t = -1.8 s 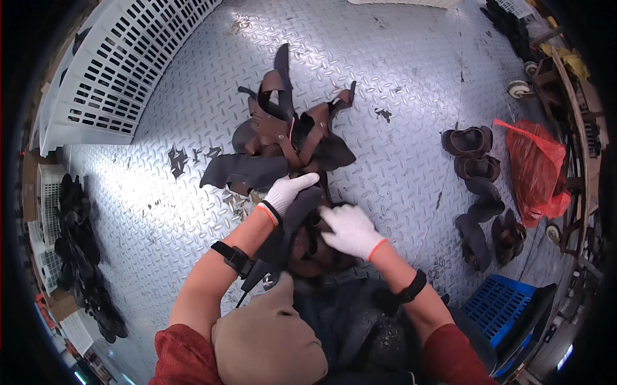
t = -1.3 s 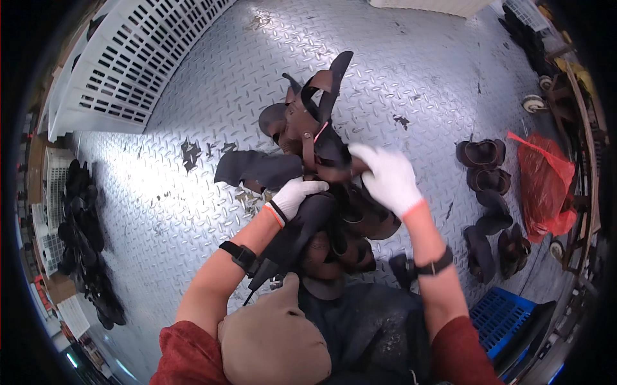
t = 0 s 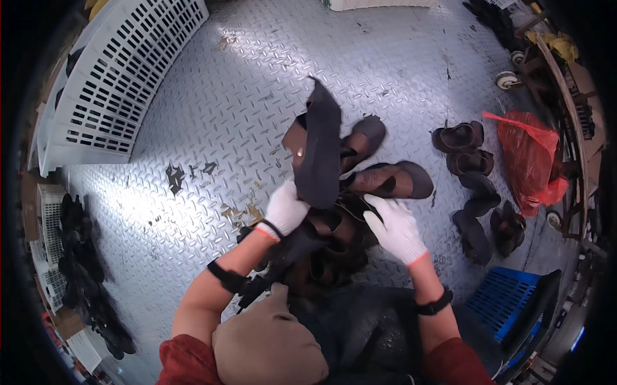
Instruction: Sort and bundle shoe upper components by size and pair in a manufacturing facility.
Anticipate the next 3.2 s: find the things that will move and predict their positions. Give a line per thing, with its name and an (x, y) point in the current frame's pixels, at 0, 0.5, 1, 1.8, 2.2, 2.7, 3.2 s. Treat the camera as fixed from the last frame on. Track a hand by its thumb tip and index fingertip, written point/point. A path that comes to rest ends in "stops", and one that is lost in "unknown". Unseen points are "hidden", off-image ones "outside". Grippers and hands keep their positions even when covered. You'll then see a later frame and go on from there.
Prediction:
bundle of brown and black sandal uppers: (328, 197) (165, 125) (159, 128) stops
brown perforated slide sandal upper: (480, 193) (480, 193) (459, 178) (473, 196) (461, 144) (487, 215) (494, 198)
left hand: (309, 196)/(306, 182) (128, 117)/(132, 105) (456, 200)/(445, 202) (466, 187)/(462, 168) (458, 158)/(462, 130) (490, 190)/(494, 163) (510, 194)/(505, 188)
right hand: (370, 214)/(373, 199) (503, 215)/(500, 210) (468, 192)/(471, 185) (509, 184)/(491, 180) (527, 160)/(502, 156) (513, 200)/(512, 183) (522, 195)/(524, 179)

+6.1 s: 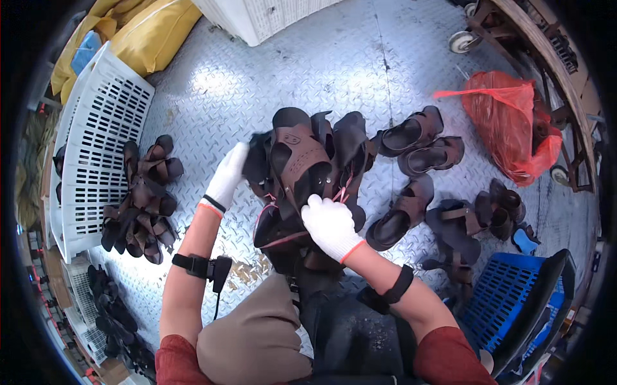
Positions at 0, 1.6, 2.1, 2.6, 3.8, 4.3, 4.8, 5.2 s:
bundle of sandal uppers tied with pink string: (308, 183) (359, 156) (301, 131) (294, 154) (291, 139) (295, 155) (298, 163) (305, 171)
left hand: (241, 157)/(248, 159) (311, 129)/(333, 96) (291, 195)/(302, 191) (296, 202)/(313, 199) (290, 199)/(302, 191) (314, 221)/(324, 190) (310, 207)/(317, 191) (317, 188)/(324, 192)
right hand: (310, 216)/(311, 216) (489, 70)/(472, 41) (354, 217)/(339, 217) (347, 190)/(353, 160) (317, 238)/(322, 214) (350, 183)/(353, 163) (385, 190)/(378, 174) (332, 246)/(336, 231)

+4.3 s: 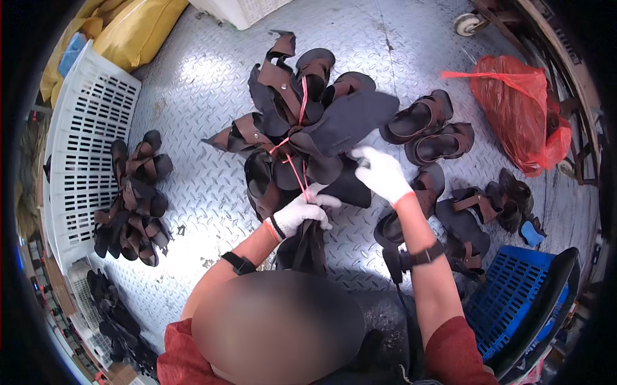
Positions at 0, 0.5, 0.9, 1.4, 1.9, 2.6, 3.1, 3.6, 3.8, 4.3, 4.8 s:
bundle of sandal uppers tied with pink string: (299, 144) (302, 153) (310, 161) (303, 160) (313, 155) (298, 159) (319, 176) (314, 175) (322, 178) (325, 178) (332, 181)
left hand: (320, 217)/(331, 182) (315, 201)/(324, 183) (323, 180)/(331, 184) (322, 187)/(328, 186) (316, 186)/(331, 162) (314, 196)/(322, 175) (332, 185)/(332, 182) (318, 199)/(325, 156) (346, 202)/(335, 166) (341, 205)/(337, 173) (347, 198)/(346, 186)
right hand: (359, 174)/(363, 153) (399, 184)/(392, 166) (340, 245)/(344, 228) (347, 149)/(343, 138) (325, 229)/(333, 217) (317, 211)/(294, 180) (365, 141)/(371, 104) (388, 253)/(383, 251) (359, 271)/(349, 265) (369, 107)/(362, 88) (368, 246)/(345, 239)

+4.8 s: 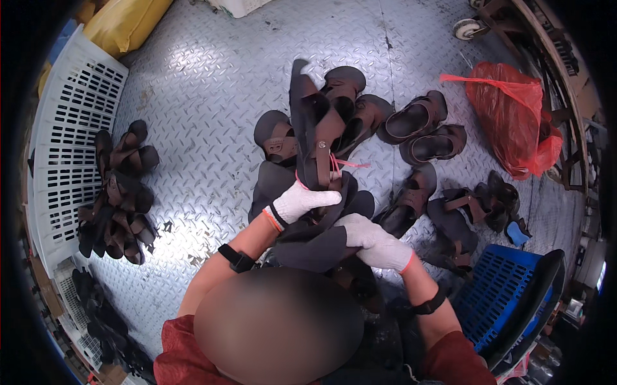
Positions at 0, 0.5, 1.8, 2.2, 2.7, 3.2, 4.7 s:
brown perforated slide sandal upper: (409, 199) (409, 199) (409, 199) (409, 199) (409, 199) (409, 199) (410, 215)
bundle of sandal uppers tied with pink string: (323, 178) (315, 194) (332, 203) (342, 205) (371, 221) (308, 257) (313, 195)
loose pink string: hidden hidden (345, 147) (400, 115) stops
left hand: (339, 196)/(337, 183) (349, 203)/(345, 159) (325, 212)/(349, 197) (318, 219)/(330, 182) (333, 231)/(329, 166) (288, 188)/(284, 136) (378, 202)/(398, 189)
right hand: (360, 244)/(337, 238) (347, 113)/(354, 83) (413, 184)/(407, 177) (363, 282)/(364, 280) (357, 281)/(355, 277) (390, 280)/(393, 249) (419, 251)/(416, 243)

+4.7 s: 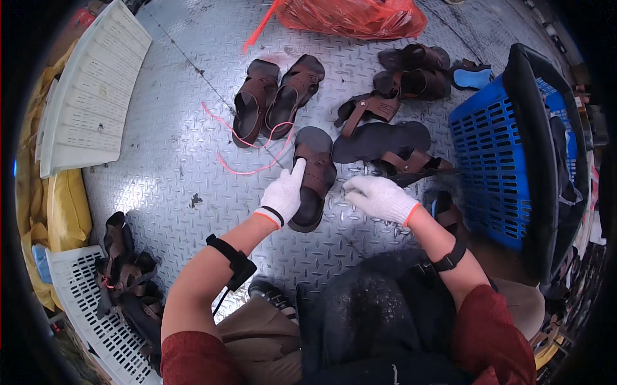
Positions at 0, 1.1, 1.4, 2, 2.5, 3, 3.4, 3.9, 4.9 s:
brown perforated slide sandal upper: (312, 177) (313, 178) (262, 194) (253, 225) (251, 242) (255, 202) (259, 172) stops
brown studded sandal upper with heel strap: (366, 109) (318, 126) (267, 144) (290, 167) (279, 166) (267, 173) (212, 135) (198, 129) (198, 129)
brown slide sandal upper with black underside: (381, 141) (381, 141) (381, 141) (381, 141) (381, 141) (381, 141) (356, 150) (332, 139) (251, 196)
left hand: (288, 189)/(296, 162) (323, 134)/(326, 112) (250, 162)/(266, 132) (255, 186)/(262, 147) (249, 173)/(254, 141) (239, 174)/(243, 147) (181, 152)/(182, 135) (274, 204)/(260, 135) (225, 165)/(237, 137)
right hand: (345, 200)/(344, 192) (309, 161)/(325, 116) (295, 158)/(284, 133) (303, 149)/(298, 135) (306, 146)/(294, 127) (306, 151)/(286, 130) (339, 145)/(355, 125) (328, 158)/(320, 156) (274, 192)/(259, 180)

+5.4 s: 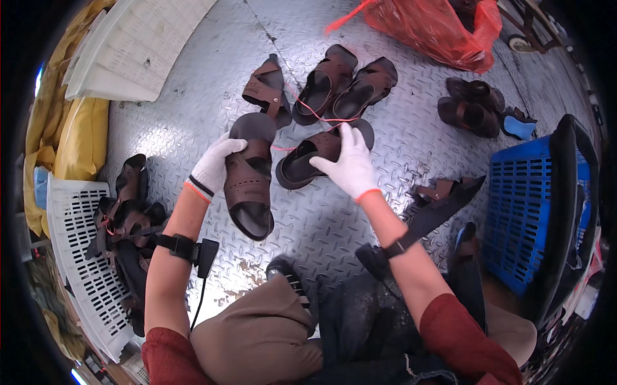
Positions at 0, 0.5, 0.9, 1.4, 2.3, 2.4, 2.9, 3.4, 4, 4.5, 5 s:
brown perforated slide sandal upper: (318, 156) (336, 183) (325, 180) (296, 206) hidden hidden hidden hidden hidden hidden hidden
brown slide sandal upper with black underside: (250, 176) (264, 191) (262, 191) (249, 205) hidden hidden hidden hidden hidden hidden hidden
brown sandal upper with heel strap: (443, 199) (443, 199) (443, 199) (443, 199) (429, 197) (432, 197) (340, 177) (326, 186) (297, 112) (301, 103) hidden
brown slide sandal with blue underside: (467, 244) (467, 244) (467, 244) (467, 244) (467, 244) (467, 244) (467, 244) (467, 244) (465, 251) (437, 175) (437, 175)
left hand: (243, 141)/(254, 129) (260, 159)/(271, 149) (256, 159)/(267, 149) (293, 217)/(296, 190) (225, 188)/(230, 184) (259, 189)/(264, 185) (313, 168)/(315, 148) (293, 163)/(307, 152) (277, 85)/(279, 62) (293, 153)/(299, 129) unknown
right hand: (320, 159)/(349, 124) (360, 195)/(354, 176) (356, 194)/(348, 176) (312, 218)/(304, 190) (447, 190)/(445, 184) (456, 186)/(463, 181) (368, 182)/(357, 179) (351, 189)/(340, 178) (470, 257)/(476, 252) (452, 158)/(464, 146) (592, 127)/(587, 114)

